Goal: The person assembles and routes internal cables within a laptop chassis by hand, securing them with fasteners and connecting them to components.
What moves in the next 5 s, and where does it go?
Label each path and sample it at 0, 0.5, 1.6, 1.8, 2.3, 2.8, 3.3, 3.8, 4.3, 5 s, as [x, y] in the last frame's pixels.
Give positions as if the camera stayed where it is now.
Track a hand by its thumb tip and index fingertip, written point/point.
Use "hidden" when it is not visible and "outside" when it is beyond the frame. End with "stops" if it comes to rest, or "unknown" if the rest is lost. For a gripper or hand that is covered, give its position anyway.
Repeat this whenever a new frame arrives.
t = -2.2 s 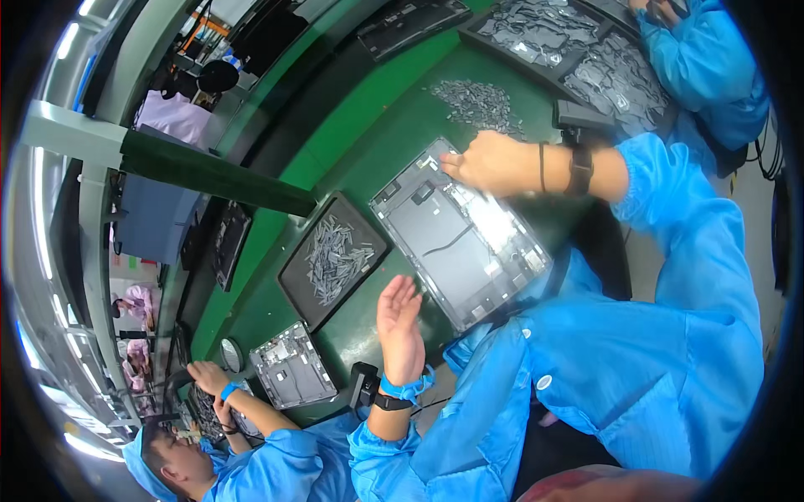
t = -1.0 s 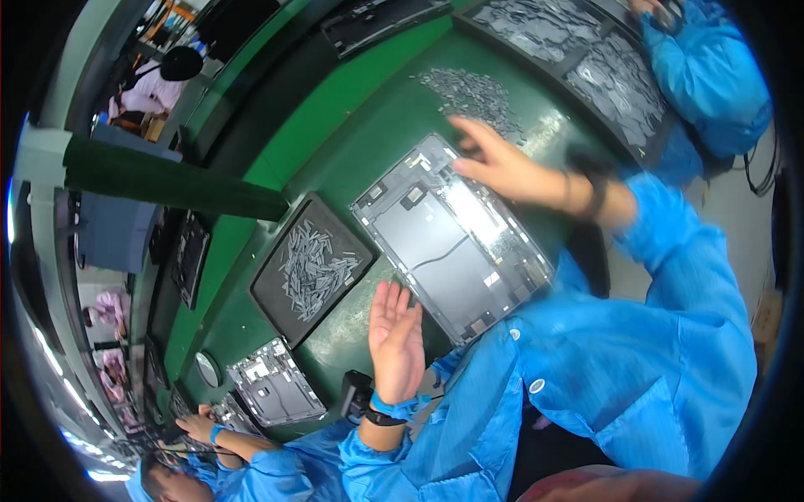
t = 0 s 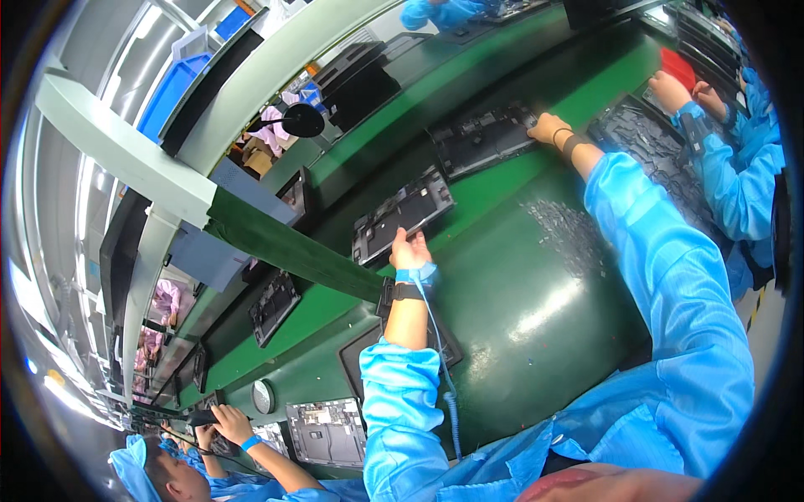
gray laptop chassis: [402, 216] [375, 236] stops
gray laptop chassis: [484, 138] [480, 138] [513, 356] [516, 360] stops
dark gray cover plate: hidden hidden [514, 276] [527, 278] [522, 301] [515, 325] stops
left hand: [399, 226]/[400, 224] [453, 202]/[456, 203] [500, 406]/[493, 379] [501, 406]/[493, 382] [466, 394]/[460, 383] [413, 363]/[413, 359] [408, 358]/[409, 353] [428, 338]/[425, 332] [420, 340]/[416, 337] [418, 339]/[415, 334]
right hand: [531, 132]/[539, 127] [518, 126]/[519, 126] [521, 288]/[513, 268] [524, 294]/[517, 277] [534, 308]/[529, 301] [596, 281]/[595, 275] [584, 276]/[584, 274] [545, 265]/[543, 258] [522, 271]/[526, 267] [530, 265]/[525, 259]

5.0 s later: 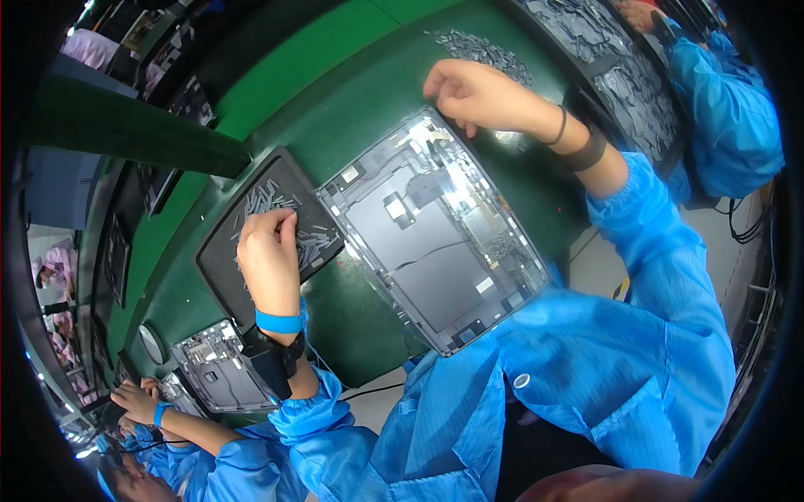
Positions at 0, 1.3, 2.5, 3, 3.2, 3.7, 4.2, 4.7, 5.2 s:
dark gray cover plate: [427, 187] [427, 187] [427, 187] [421, 191] [438, 179] [418, 127] [419, 124] [431, 127] [421, 133]
left hand: [290, 220]/[285, 213] [377, 132]/[384, 132] [398, 124]/[395, 118] [419, 207]/[400, 184] [422, 187]/[408, 177] [387, 121]/[389, 109] [397, 128]/[392, 119] [361, 216]/[325, 174] [416, 300]/[407, 266]
right hand: [443, 105]/[435, 99] [424, 124]/[426, 121] [427, 120]/[428, 113] [451, 192]/[442, 166] [464, 184]/[454, 163] [455, 154]/[443, 141] [454, 154]/[434, 142] [482, 169]/[438, 143] [506, 234]/[496, 172]

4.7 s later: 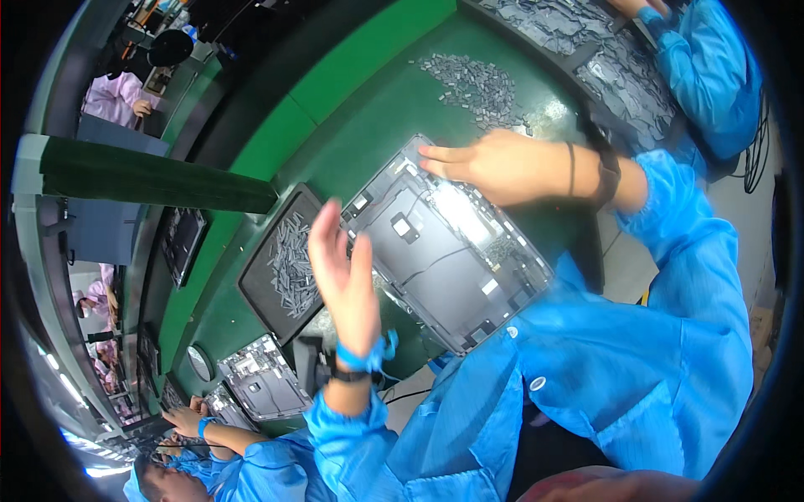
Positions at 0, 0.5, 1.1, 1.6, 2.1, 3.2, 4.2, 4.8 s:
gray laptop chassis: [443, 245] [435, 253] [436, 235] [433, 227] [397, 171] [262, 114] stops
gray laptop chassis: hidden hidden hidden hidden hidden outside [432, 240] [431, 236]
dark gray cover plate: [420, 152] [411, 159] [411, 146] [420, 144] [357, 83] hidden hidden hidden
left hand: [367, 241]/[332, 208] [427, 311]/[419, 281] [426, 317]/[419, 292] [430, 316]/[420, 298] [369, 232]/[361, 218] [329, 99]/[334, 95] [413, 283]/[396, 249] [407, 279]/[387, 256]
right hand: [475, 182]/[430, 165] [504, 241]/[488, 183] [423, 158]/[412, 141] [411, 163]/[405, 123] [406, 30]/[389, 25] outside [460, 179]/[442, 167] [443, 169]/[427, 153]

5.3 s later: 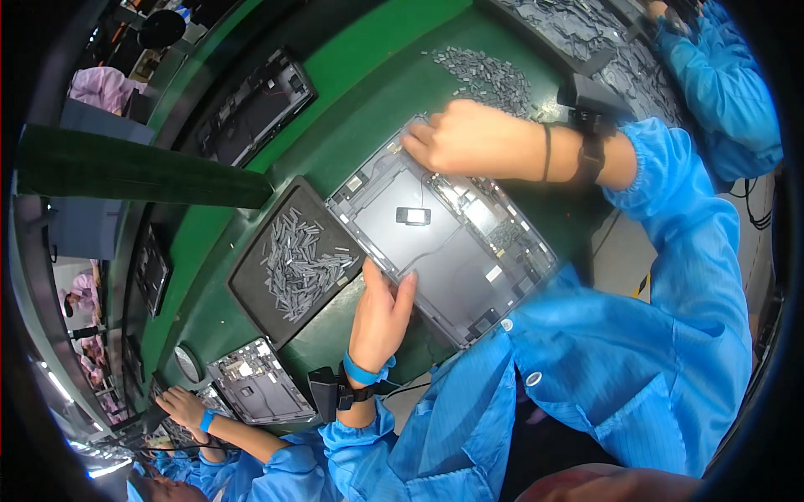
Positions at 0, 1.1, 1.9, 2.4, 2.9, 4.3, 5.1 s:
left hand: [410, 275]/[386, 250] [337, 277]/[335, 269] [318, 232]/[311, 230] [322, 224]/[318, 225] [334, 225]/[329, 226] [399, 154]/[391, 126] [400, 138]/[398, 133]
right hand: [444, 155]/[429, 139] [465, 99]/[463, 95] [450, 95]/[445, 89] [429, 121]/[434, 114] [428, 115]/[428, 107] [428, 143]/[431, 134] [424, 127]/[419, 120]

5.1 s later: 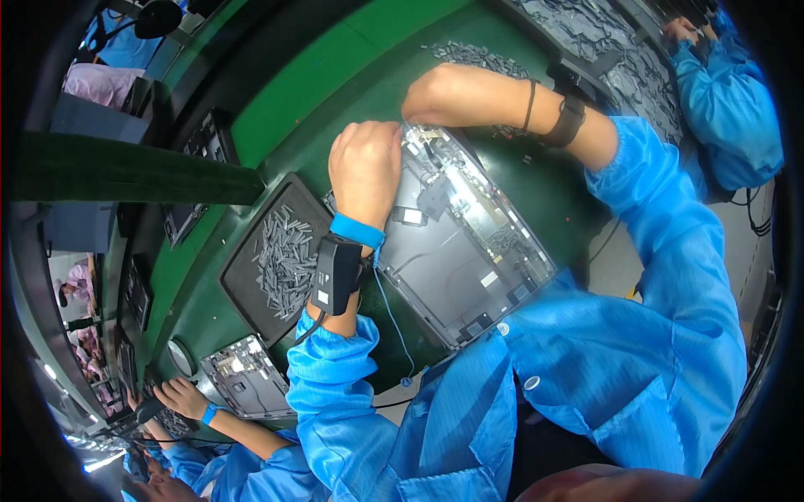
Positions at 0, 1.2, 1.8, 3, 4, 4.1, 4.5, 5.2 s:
gray laptop chassis: [441, 235] [441, 235] [441, 235] [441, 235] [432, 244] [434, 240] [348, 120] [322, 21]
gray laptop chassis: [249, 378] [249, 378] [249, 378] [249, 378] [249, 378] [249, 378] [249, 378] [263, 368]
dark gray cover plate: [435, 198] [435, 198] [440, 196] [420, 127] [413, 141] [412, 132] hidden hidden
left hand: [396, 134]/[394, 129] [397, 131]/[395, 123] [425, 207]/[409, 191] [394, 133]/[393, 122] [419, 290]/[414, 260] [422, 279]/[418, 252] [404, 133]/[397, 114] [274, 396]/[269, 412]
right hand: [421, 123]/[417, 116] [425, 119]/[425, 112] [464, 200]/[447, 178] [449, 151]/[440, 138] [517, 223]/[500, 168] [539, 205]/[519, 153] [510, 80]/[485, 79] outside

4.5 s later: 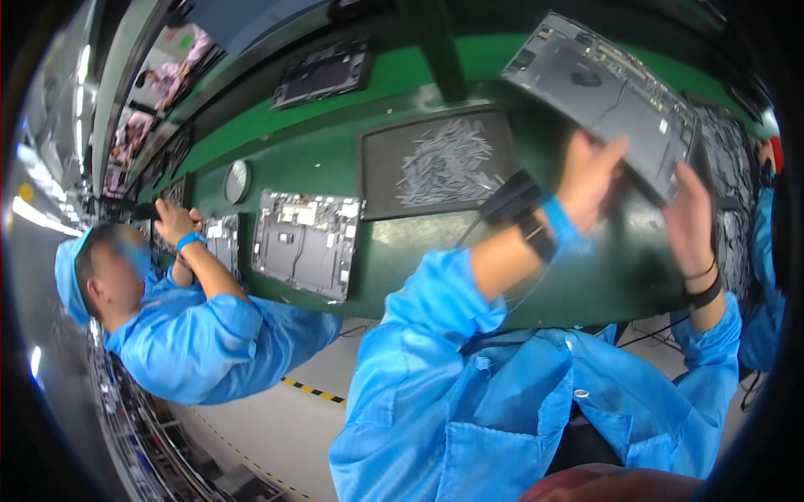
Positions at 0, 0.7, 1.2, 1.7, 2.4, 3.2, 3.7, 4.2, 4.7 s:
gray laptop chassis: [603, 103] [571, 32] [560, 44] stops
gray laptop chassis: [305, 243] [307, 246] [282, 238] [457, 239] [542, 241] [569, 241] [576, 236] stops
left hand: [624, 140]/[615, 128] [299, 276]/[278, 288] [262, 274]/[265, 271] [398, 264]/[365, 226] [497, 265]/[472, 222] [527, 265]/[508, 221] [519, 257]/[503, 224] [583, 158]/[585, 149] [593, 159]/[593, 151]
right hand: [682, 164]/[667, 153] [619, 22]/[611, 26] [638, 93]/[623, 79] [592, 210]/[596, 169] [639, 132]/[630, 117] [615, 190]/[614, 177] [618, 200]/[616, 183] [617, 223]/[617, 211] [615, 230]/[616, 215]

